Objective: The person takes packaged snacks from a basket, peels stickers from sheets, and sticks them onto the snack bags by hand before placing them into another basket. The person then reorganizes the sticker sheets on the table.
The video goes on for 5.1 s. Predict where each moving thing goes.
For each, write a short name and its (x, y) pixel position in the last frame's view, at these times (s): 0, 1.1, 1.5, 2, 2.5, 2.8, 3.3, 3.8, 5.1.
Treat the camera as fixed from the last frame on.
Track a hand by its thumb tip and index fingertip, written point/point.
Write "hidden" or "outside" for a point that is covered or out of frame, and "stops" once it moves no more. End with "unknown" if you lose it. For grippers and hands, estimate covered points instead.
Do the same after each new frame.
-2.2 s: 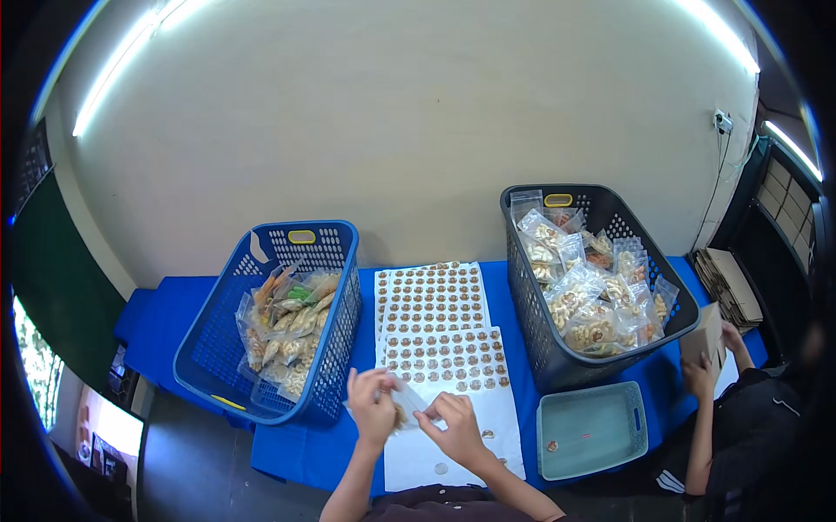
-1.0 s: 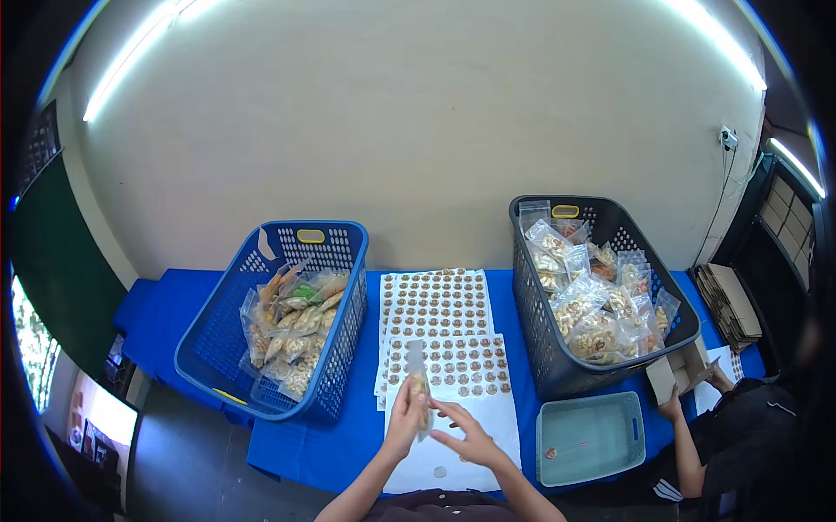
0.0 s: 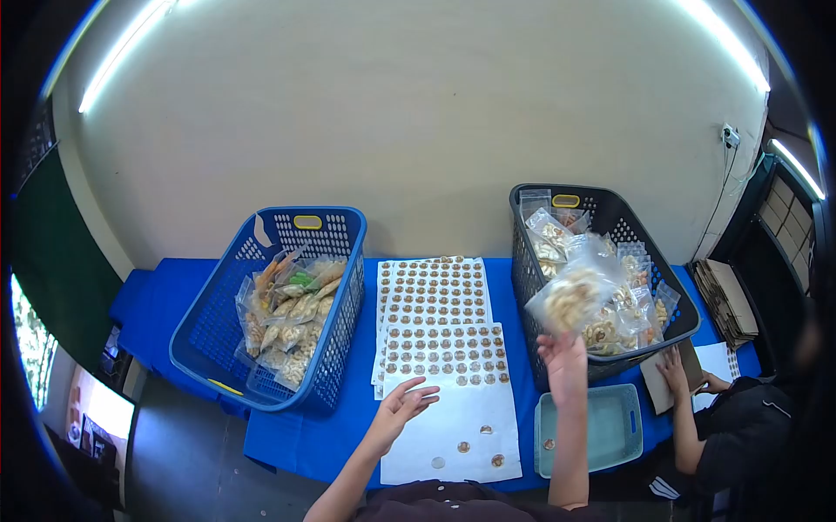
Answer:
clear zip bag of cashews: (575, 292) (592, 295) stops
clear zip bag of cashews: hidden hidden (274, 321) (402, 298) (480, 382) (434, 395) (387, 380) (377, 381) (429, 390)
round brown sticker: hidden hidden hidden hidden hidden hidden (462, 377) (462, 377) (450, 393)
left hand: (418, 393)/(425, 381) (295, 363)/(294, 356) (289, 327)/(280, 324) (382, 337)/(383, 312) (445, 429)/(454, 421) (432, 421)/(408, 392) (388, 391)/(386, 384) (376, 388)/(378, 379) (433, 403)/(431, 389)
right hand: (565, 330)/(559, 320) (500, 396)/(496, 403) (489, 399)/(485, 402) (493, 403)/(477, 407) (492, 391)/(484, 378) (448, 412)/(442, 398) (439, 397)/(436, 394) (459, 395)/(467, 377) (458, 395)/(461, 380)

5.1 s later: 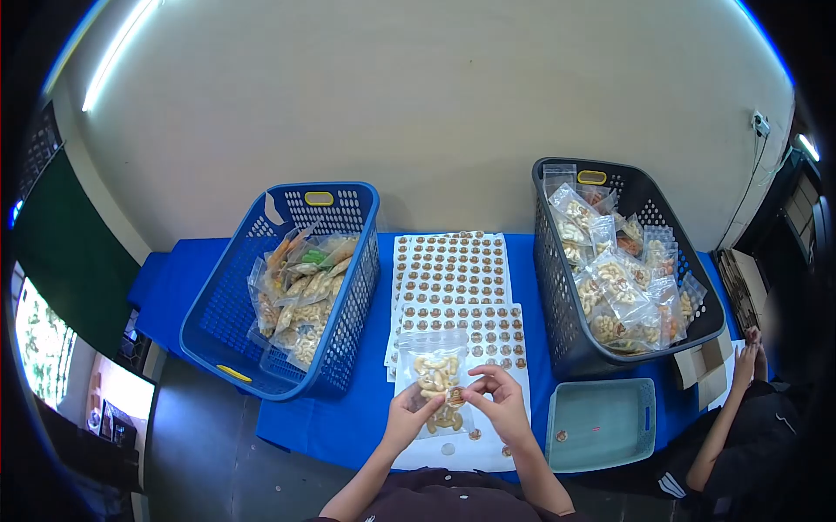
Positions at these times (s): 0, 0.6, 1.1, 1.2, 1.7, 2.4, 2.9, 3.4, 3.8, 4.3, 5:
clear zip bag of cashews: (438, 384) (450, 390) (445, 388) (444, 389) (443, 384) (445, 390) (455, 380) (453, 383) (444, 383) (455, 388) (453, 386)
round brown sticker: (456, 395) (450, 400) (447, 399) (445, 401) (442, 394) (444, 399) (452, 392) (451, 394) (435, 395) (454, 400) (450, 396)
left hand: (440, 398)/(439, 382) (445, 401)/(447, 391) (450, 407)/(447, 389) (448, 407)/(446, 390) (443, 400)/(443, 386) (443, 402)/(444, 389) (447, 403)/(448, 391) (447, 404)/(448, 392) (435, 390)/(435, 390) (453, 413)/(450, 395) (448, 409)/(448, 391)
right hand: (465, 394)/(470, 377) (463, 400)/(477, 383) (459, 400)/(471, 384) (457, 400)/(470, 386) (458, 394)/(482, 380) (453, 390)/(455, 387) (461, 392)/(465, 379) (460, 394)/(462, 380) (445, 410)/(451, 384) (470, 391)/(465, 395) (460, 387)/(457, 379)

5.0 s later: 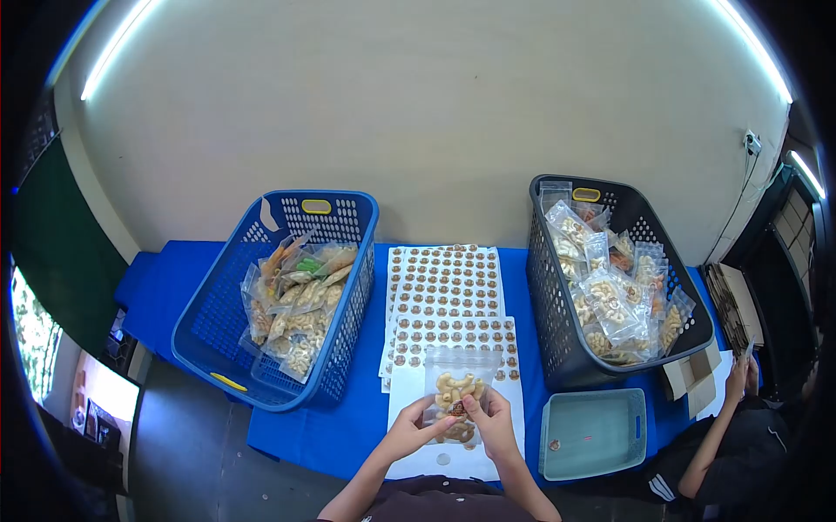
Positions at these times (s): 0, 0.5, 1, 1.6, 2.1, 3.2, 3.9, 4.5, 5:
clear zip bag of cashews: (458, 397) (453, 393) (460, 399) (450, 394) (460, 395) (413, 408) (419, 394) (448, 394) (428, 388)
left hand: (454, 419)/(452, 402) (448, 400)/(447, 399) (452, 422)/(452, 405) (443, 398)/(442, 400) (457, 417)/(455, 399) (410, 387)/(413, 387) (430, 377)/(422, 363) (444, 391)/(443, 385) (431, 368)/(428, 373)
right hand: (466, 398)/(462, 390) (454, 416)/(460, 396) (472, 404)/(468, 402) (454, 423)/(460, 400) (470, 406)/(468, 402) (439, 413)/(452, 417) (454, 404)/(458, 409) (455, 393)/(470, 378) (441, 399)/(450, 403)

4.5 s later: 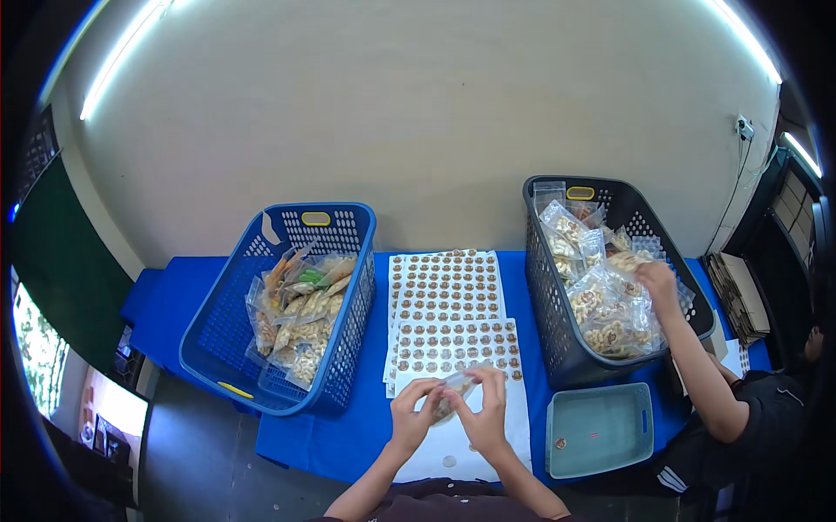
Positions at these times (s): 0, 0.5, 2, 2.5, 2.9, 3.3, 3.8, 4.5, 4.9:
clear zip bag of cashews: (449, 395) (430, 390) (454, 400) (458, 400) (574, 305) (596, 297) stops
clear zip bag of cashews: hidden hidden hidden hidden hidden hidden hidden (292, 332) (279, 292)
left hand: (442, 390)/(441, 385) (427, 367)/(424, 373) (458, 425)/(464, 415) (454, 441)/(459, 425) (424, 434)/(431, 415) (332, 401)/(342, 391) (296, 293)/(300, 294) (298, 330)/(288, 333) (269, 276)/(266, 269)
right hand: (451, 391)/(466, 376) (437, 396)/(447, 401) (481, 448)/(469, 452) (473, 457)/(466, 459) (569, 370)/(557, 366) (555, 372)/(550, 388) (541, 406)/(535, 395) (535, 428)/(531, 424) (466, 428)/(462, 425)

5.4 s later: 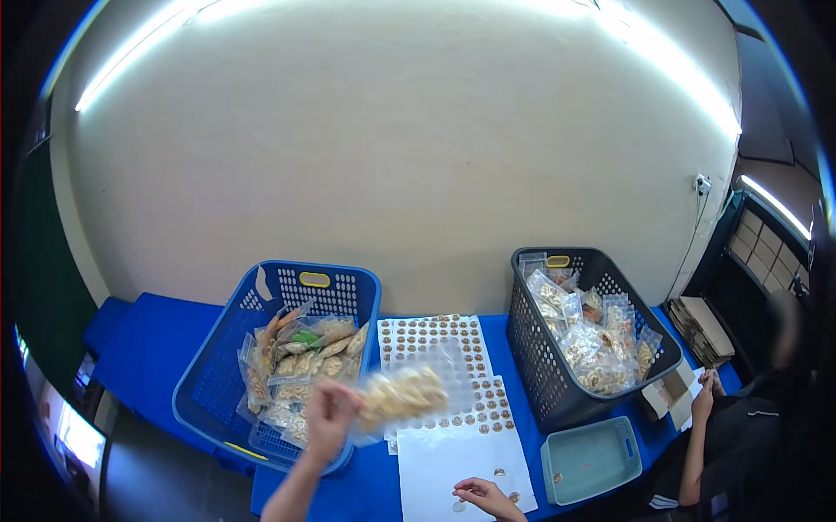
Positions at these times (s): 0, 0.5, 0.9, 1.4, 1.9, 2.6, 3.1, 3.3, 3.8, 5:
clear zip bag of cashews: (409, 390) (443, 440) (444, 461) (448, 448) (425, 453) (400, 451) (395, 455) (393, 455) (393, 460) (440, 450)
round brown sticker: hidden hidden hidden hidden hidden hidden hidden hidden (482, 428) (449, 454)
left hand: (358, 400)/(347, 396) (429, 465)/(418, 447) (462, 465)/(448, 466) (462, 453)/(449, 448) (430, 453)/(426, 446) (402, 456)/(403, 444) (399, 461)/(396, 448) (397, 460)/(395, 449) (396, 466)/(392, 451) (427, 451)/(436, 446)
right hand: (459, 493)/(454, 488) (450, 467)/(440, 471) (460, 484)/(462, 481) (476, 442)/(485, 425) (475, 442)/(486, 426) (475, 444)/(484, 428) (476, 443)/(482, 430) (477, 442)/(481, 431) (484, 426)/(486, 426) (456, 455)/(467, 436)

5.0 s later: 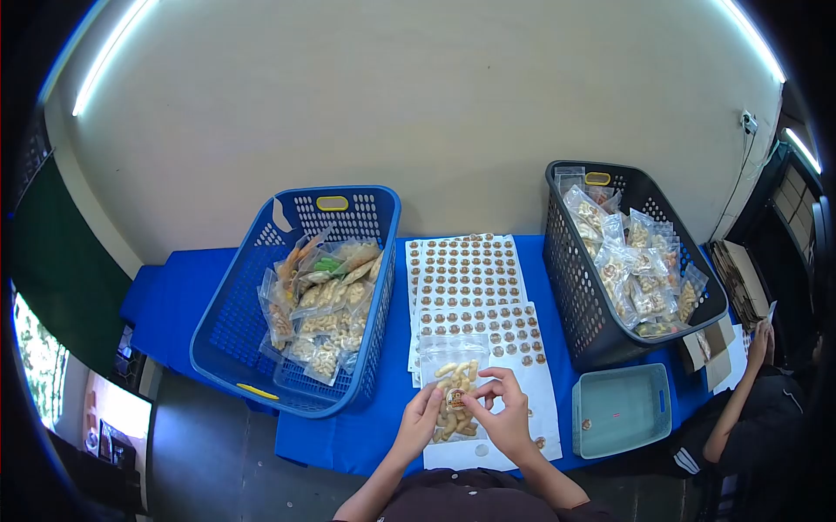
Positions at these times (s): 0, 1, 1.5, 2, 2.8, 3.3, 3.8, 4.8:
left hand: (437, 391)/(450, 385) (452, 391)/(450, 381) (448, 390)/(453, 384) (446, 391)/(450, 386) (433, 388)/(441, 383) (447, 400)/(445, 383) (447, 401)/(443, 382) (453, 405)/(451, 384)
right hand: (468, 399)/(483, 377) (473, 395)/(493, 369) (472, 397)/(490, 371) (471, 398)/(488, 372) (467, 399)/(487, 373) (458, 400)/(479, 374) (457, 395)/(480, 365) (465, 390)/(463, 390)

